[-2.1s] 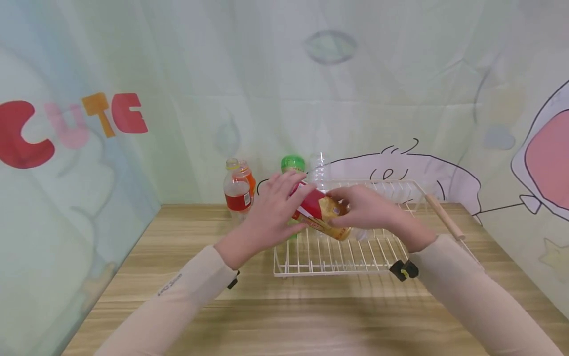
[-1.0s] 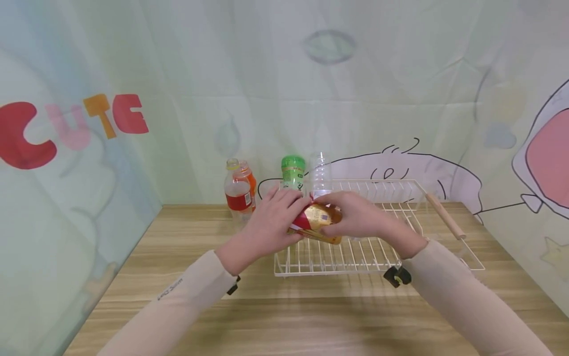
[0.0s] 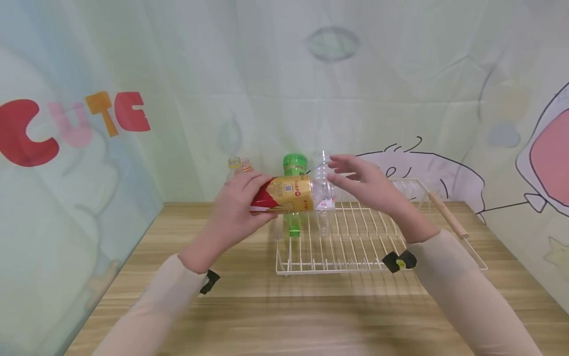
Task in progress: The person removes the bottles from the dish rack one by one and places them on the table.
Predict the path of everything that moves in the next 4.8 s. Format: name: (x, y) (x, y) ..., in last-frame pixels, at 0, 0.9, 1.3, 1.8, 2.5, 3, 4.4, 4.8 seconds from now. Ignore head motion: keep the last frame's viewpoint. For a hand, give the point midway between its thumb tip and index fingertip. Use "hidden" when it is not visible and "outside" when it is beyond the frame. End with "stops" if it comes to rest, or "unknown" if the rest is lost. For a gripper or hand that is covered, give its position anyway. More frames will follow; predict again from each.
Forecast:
bottle with gold and red label: (289, 194) (195, 142) (176, 150) (180, 171) (200, 192) (207, 198) stops
left hand: (264, 197) (180, 154) (163, 159) (169, 178) (190, 200) (197, 205) (195, 206) (186, 202)
right hand: (317, 168) (330, 170) (327, 177) (324, 180) (323, 184) (320, 188) (316, 194) (317, 190)

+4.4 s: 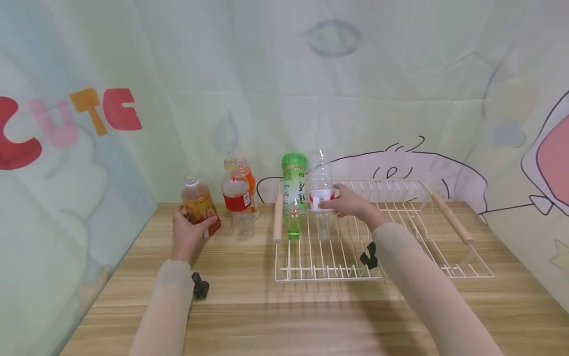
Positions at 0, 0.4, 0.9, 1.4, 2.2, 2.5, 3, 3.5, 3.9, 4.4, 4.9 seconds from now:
clear bottle with white and red label: (322, 195) (322, 191) (329, 181) (338, 173) (315, 194) (308, 206) (300, 227) (298, 233) (296, 236) (286, 232) (271, 221)
left hand: (190, 208) (181, 204) (181, 186) (206, 182) (256, 201) (268, 209) (275, 221) (276, 230) (271, 234) (262, 230) (237, 221)
right hand: (316, 195) (317, 191) (324, 182) (332, 176) (313, 198) (307, 210) (296, 226) (292, 233) (289, 235) (286, 229) (310, 182)

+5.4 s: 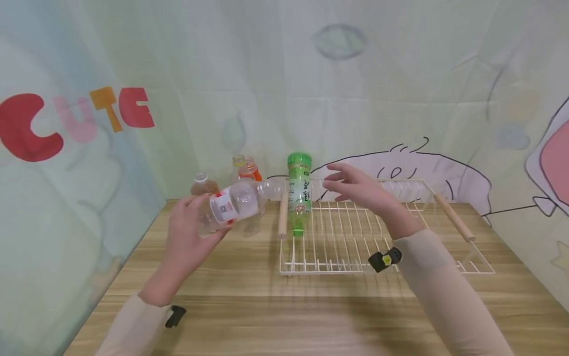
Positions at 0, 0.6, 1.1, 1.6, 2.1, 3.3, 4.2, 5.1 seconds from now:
clear bottle with white and red label: (236, 203) (195, 202) (187, 209) (192, 219) (194, 220) (194, 221) (189, 222) (189, 222)
green plastic bottle: (300, 193) (300, 193) (300, 193) (300, 193) (297, 191) (297, 191) (300, 184) (315, 159)
left hand: (212, 213) (187, 216) (184, 222) (185, 228) (188, 230) (188, 231) (165, 214) (174, 215)
right hand: (313, 175) (306, 179) (304, 184) (300, 186) (295, 193) (289, 201) (294, 188) (311, 165)

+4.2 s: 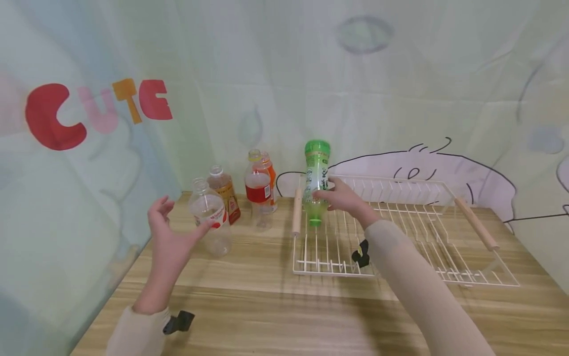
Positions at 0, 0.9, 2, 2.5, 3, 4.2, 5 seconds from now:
green plastic bottle: (317, 182) (334, 156) (316, 189) (310, 218) (304, 237) (299, 243) (265, 213)
left hand: (181, 207) (191, 209) (260, 203) (283, 217) (292, 238) (289, 246) (253, 216)
right hand: (308, 186) (327, 163) (318, 198) (310, 224) (303, 241) (301, 241) (336, 213)

